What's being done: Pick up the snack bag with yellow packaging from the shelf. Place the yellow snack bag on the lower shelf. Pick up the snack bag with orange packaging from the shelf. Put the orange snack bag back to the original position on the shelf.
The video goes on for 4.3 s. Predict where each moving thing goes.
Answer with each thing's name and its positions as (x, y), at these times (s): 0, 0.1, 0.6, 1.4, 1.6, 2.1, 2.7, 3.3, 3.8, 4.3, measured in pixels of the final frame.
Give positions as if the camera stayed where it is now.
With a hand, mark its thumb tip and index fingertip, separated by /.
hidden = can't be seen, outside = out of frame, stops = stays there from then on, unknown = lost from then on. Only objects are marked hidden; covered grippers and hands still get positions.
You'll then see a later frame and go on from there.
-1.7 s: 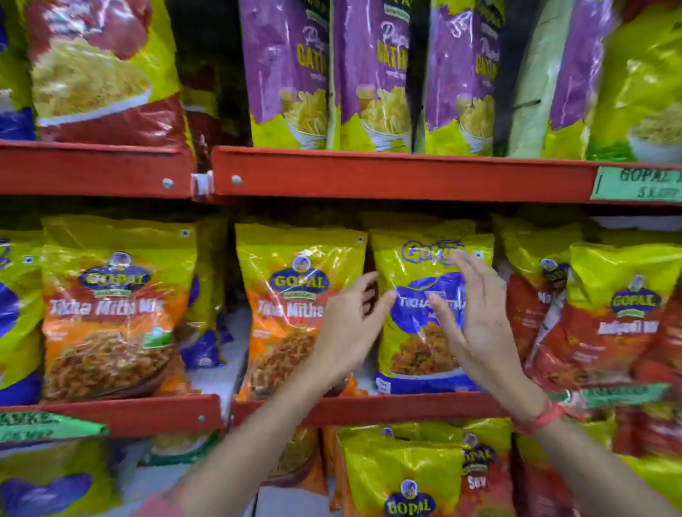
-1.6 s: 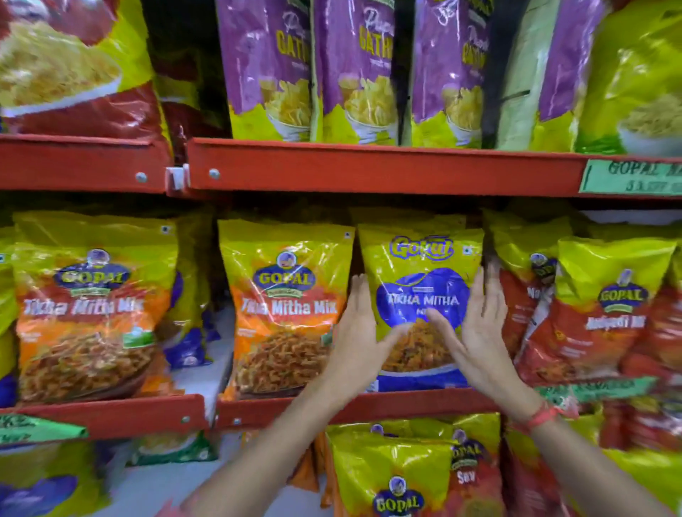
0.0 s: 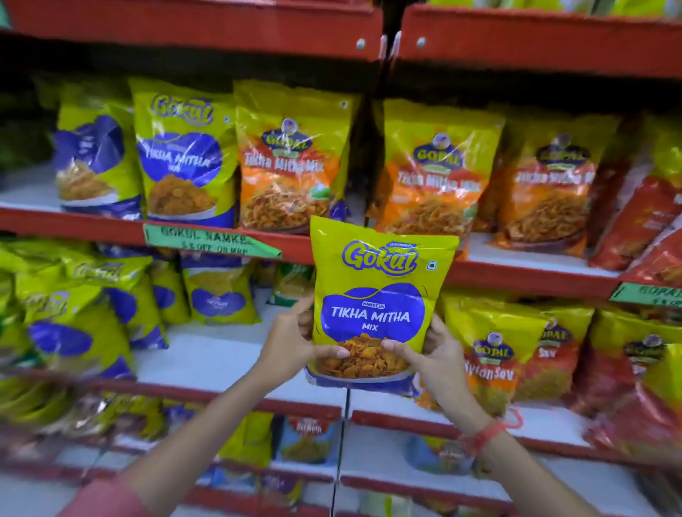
yellow and blue Gokul Tikha Mitha snack bag: (373, 311) (354, 333) (332, 363) (333, 339) (333, 339) (333, 339) (333, 339) (333, 339) (333, 339) (333, 365)
orange and yellow Gopal Tikha Mitha snack bag: (290, 159) (290, 159) (290, 159) (290, 159) (288, 163) (304, 157) (488, 164) (558, 197) (548, 196) (548, 196)
left hand: (346, 356)/(331, 301) (328, 381)/(316, 328) (316, 367)/(307, 370) (250, 202)/(233, 192) (271, 211)/(261, 197) (279, 221)/(255, 180) (436, 238)/(425, 201) (520, 237)/(508, 229) (457, 242)/(451, 234) (327, 321)/(323, 321)
right hand: (385, 346)/(401, 312) (366, 367)/(380, 337) (344, 369)/(344, 362) (325, 209)/(334, 192) (300, 218)/(307, 204) (320, 227)/(330, 196) (511, 247)/(508, 213) (577, 253)/(576, 231) (496, 243)/(517, 203) (373, 344)/(372, 334)

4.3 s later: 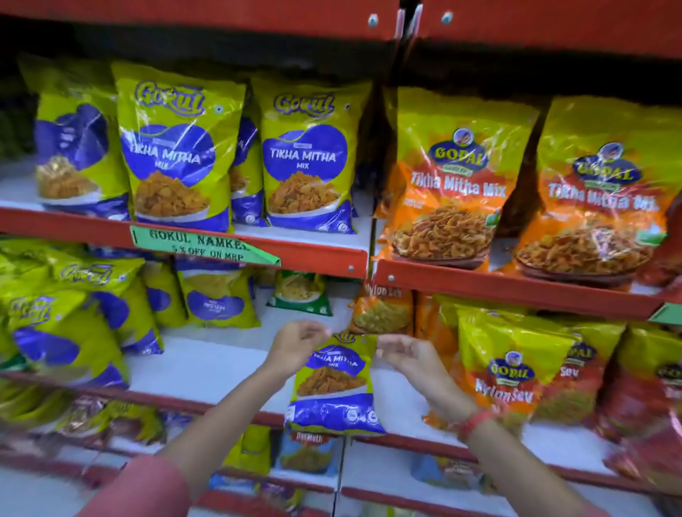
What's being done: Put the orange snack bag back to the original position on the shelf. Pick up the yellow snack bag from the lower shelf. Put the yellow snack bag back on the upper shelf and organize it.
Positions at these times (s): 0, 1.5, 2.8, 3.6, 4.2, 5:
yellow and blue Gokul Tikha Mitha snack bag: (336, 382) (315, 250) (304, 184) (305, 177) (279, 181) (279, 181)
orange and yellow Gopal Tikha Mitha snack bag: (601, 194) (601, 194) (601, 194) (601, 194) (588, 205) (607, 208)
left hand: (330, 333)/(326, 332) (282, 317)/(270, 275) (224, 83)/(217, 76) (305, 174)/(288, 131) (561, 144)/(538, 124) (602, 105)/(575, 114)
right hand: (380, 359)/(379, 347) (341, 315)/(354, 268) (368, 113)/(376, 95) (334, 183)/(356, 137) outside outside

